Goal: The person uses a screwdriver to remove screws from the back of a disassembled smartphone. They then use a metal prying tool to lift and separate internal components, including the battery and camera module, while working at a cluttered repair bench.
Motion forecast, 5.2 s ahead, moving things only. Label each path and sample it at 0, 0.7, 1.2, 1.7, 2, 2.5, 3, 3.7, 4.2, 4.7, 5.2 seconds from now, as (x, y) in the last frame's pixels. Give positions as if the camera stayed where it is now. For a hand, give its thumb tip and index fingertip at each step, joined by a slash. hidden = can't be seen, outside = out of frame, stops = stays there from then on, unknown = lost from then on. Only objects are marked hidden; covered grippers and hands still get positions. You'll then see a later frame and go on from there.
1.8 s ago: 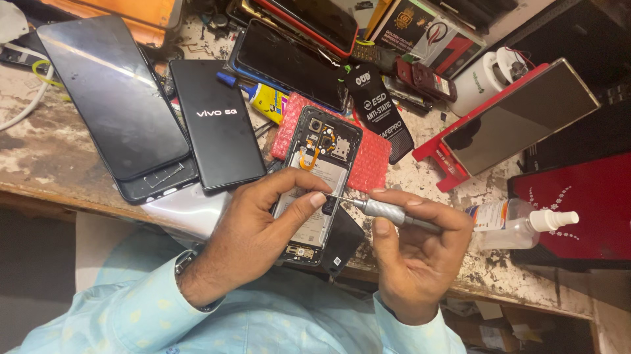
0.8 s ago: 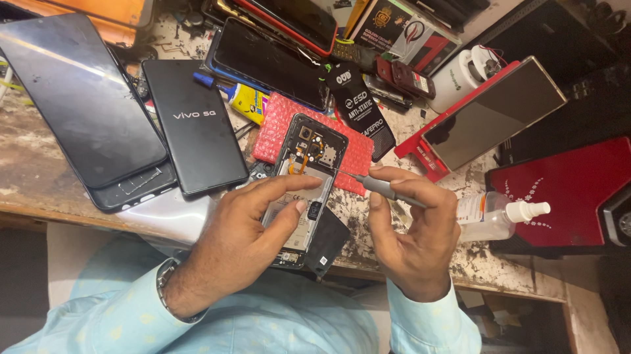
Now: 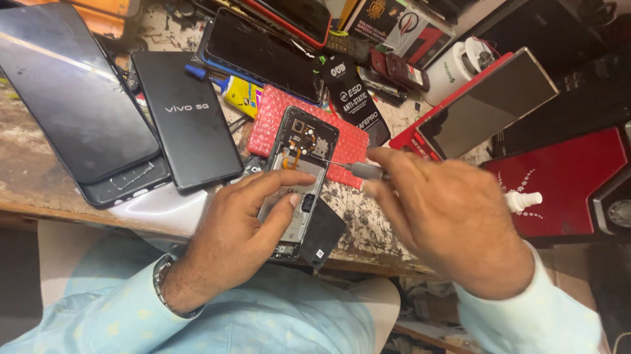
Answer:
disassembled smartphone with exposed battery: (295, 183) (297, 184) (296, 183) (289, 179) (291, 177) (287, 177) (286, 183) (284, 184) (271, 157) (269, 162) (281, 172)
silver precision screwdriver: (369, 171) (367, 166) (362, 165) (355, 157) (337, 159) (345, 153) (341, 157) (352, 161) (375, 225) (355, 237) (360, 213)
left hand: (293, 200)/(306, 181) (292, 201)/(306, 181) (290, 199)/(304, 179) (285, 194)/(299, 176) (287, 194)/(300, 177) (281, 195)/(297, 177) (284, 197)/(299, 181) (281, 199)/(295, 180) (277, 176)/(292, 162) (271, 179)/(285, 171) (293, 193)/(301, 182)
right hand: (370, 191)/(380, 160) (373, 178)/(400, 173) (367, 182)/(384, 159) (362, 169)/(370, 149) (352, 173)/(347, 159) (349, 160)/(357, 139) (355, 180)/(356, 159) (345, 171)/(348, 152) (371, 228)/(386, 219) (352, 242)/(363, 235) (353, 227)/(375, 219)

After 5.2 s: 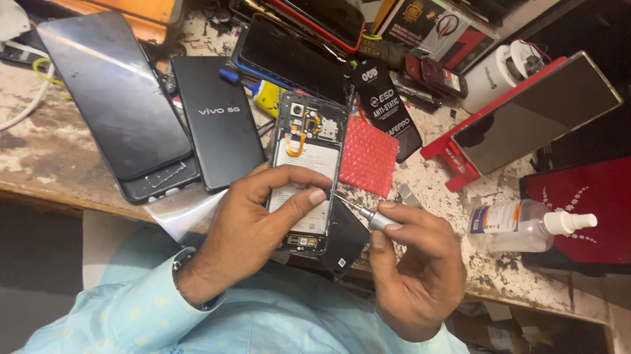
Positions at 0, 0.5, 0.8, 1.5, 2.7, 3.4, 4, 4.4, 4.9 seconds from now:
disassembled smartphone with exposed battery: (306, 174) (310, 172) (313, 179) (320, 194) (314, 196) stops
left hand: (316, 196)/(324, 185) (316, 196)/(321, 190) (320, 201)/(323, 196) (320, 216)/(324, 209) (313, 218)/(320, 213) stops
right hand: (374, 234)/(398, 229) (368, 235)/(389, 229) (367, 234)/(389, 227) (359, 111)/(325, 74) (271, 99)/(209, 70) (267, 123)/(219, 125) (272, 100)/(213, 80) (257, 111)/(197, 97) (262, 93)/(210, 76)

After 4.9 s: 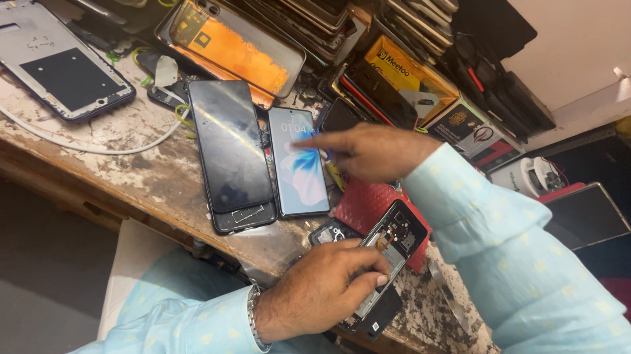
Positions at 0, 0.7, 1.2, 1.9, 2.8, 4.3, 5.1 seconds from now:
silver precision screwdriver: hidden (479, 241) (466, 272) (440, 287) (443, 264) (431, 249) (431, 247)
left hand: (380, 280)/(382, 277) (384, 269)/(381, 266) (382, 266)/(381, 264) (382, 267)/(382, 266) (377, 271)/(392, 261) stops
right hand: (340, 165)/(300, 144) (504, 192)/(471, 189) (463, 274)/(492, 261) (429, 293)/(464, 282) (434, 270)/(462, 266) (438, 261)/(451, 251) (435, 260)/(455, 255)

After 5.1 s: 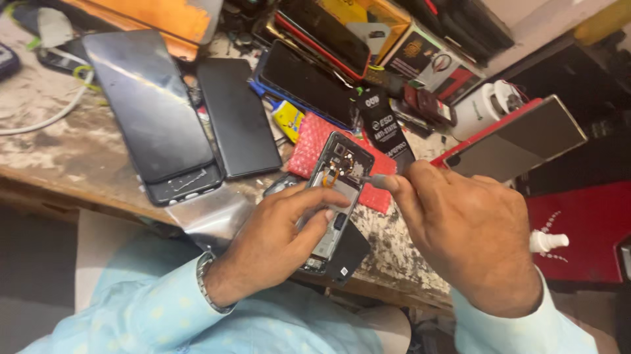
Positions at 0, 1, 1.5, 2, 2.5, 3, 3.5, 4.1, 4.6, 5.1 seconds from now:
disassembled smartphone with exposed battery: (329, 202) (303, 176) (309, 178) (325, 193) (328, 195) (327, 198) stops
silver precision screwdriver: (381, 182) (402, 241) (398, 240) (394, 227) (390, 229) (418, 219) (404, 164) (388, 158) (376, 149) (377, 143)
left hand: (326, 217)/(343, 204) (304, 190)/(316, 179) (310, 192)/(321, 183) (335, 218)/(339, 208) (332, 216)/(335, 212) (330, 215)/(337, 210) (330, 219)/(336, 213) stops
right hand: (385, 195)/(406, 186) (399, 239)/(409, 234) (391, 240)/(400, 235) (393, 228)/(406, 221) (386, 230)/(400, 223) (413, 221)/(430, 216) (397, 165)/(414, 159) (383, 161)/(395, 154) (372, 162)/(388, 138) (376, 155)/(391, 131)

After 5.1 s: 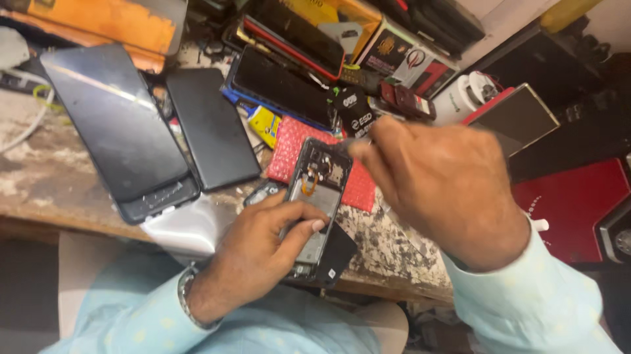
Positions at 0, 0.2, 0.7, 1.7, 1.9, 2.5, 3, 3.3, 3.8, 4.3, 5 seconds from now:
silver precision screwdriver: (353, 145) (347, 139) (335, 136) (399, 152) (388, 227) (349, 227) (352, 228) (352, 228) (350, 226) (352, 231) (394, 185)
left hand: (316, 225)/(318, 220) (314, 223)/(318, 219) (313, 220)/(317, 216) (306, 217)/(315, 216) (303, 210)/(313, 215) (300, 206)/(310, 213) (303, 209)/(311, 219) (302, 210)/(308, 219) (299, 205)/(309, 212) (299, 204)/(309, 211) (309, 226)/(325, 207)
right hand: (353, 157)/(367, 131) (356, 158)/(377, 142) (335, 141)/(334, 117) (401, 154)/(405, 143) (395, 229)/(402, 213) (357, 235)/(366, 224) (359, 235)/(367, 225) (360, 234)/(368, 226) (356, 233)/(365, 226) (348, 241)/(356, 235) (399, 195)/(406, 190)

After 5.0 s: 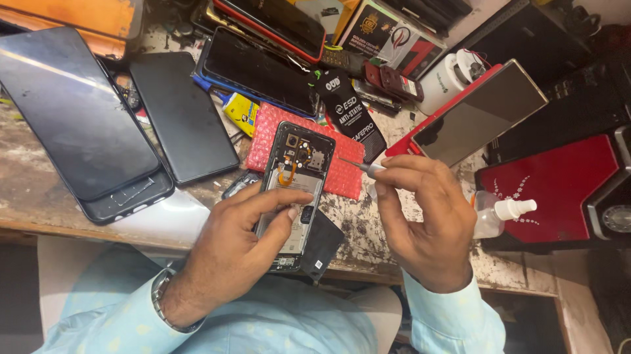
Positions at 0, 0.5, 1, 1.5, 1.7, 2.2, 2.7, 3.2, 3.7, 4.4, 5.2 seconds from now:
disassembled smartphone with exposed battery: (292, 197) (291, 198) (289, 199) (290, 199) (291, 198) (289, 198) (284, 192) (287, 199) (274, 168) outside outside
silver precision screwdriver: (375, 171) (366, 169) (356, 163) (362, 167) (369, 170) (365, 166) (362, 153) (358, 163) (467, 170) hidden hidden
vivo 5G smartphone: (184, 117) (184, 117) (184, 117) (184, 117) (184, 117) (184, 117) (184, 117) (184, 117) (184, 117) (161, 114) (158, 98)
left hand: (289, 216)/(305, 196) (287, 216)/(304, 199) (284, 217)/(303, 201) (285, 218)/(304, 201) (283, 220)/(302, 203) (280, 219)/(300, 201) (282, 213)/(300, 198) (280, 217)/(300, 201) (273, 185)/(289, 170) outside outside
right hand: (380, 180)/(386, 175) (369, 182)/(373, 172) (364, 178)/(365, 168) (357, 179)/(368, 156) (371, 179)/(387, 161) (359, 172)/(376, 156) (365, 179)/(378, 151) (349, 164)/(351, 142) (436, 147)/(445, 136) (160, 194)/(194, 117) (194, 151)/(202, 105)

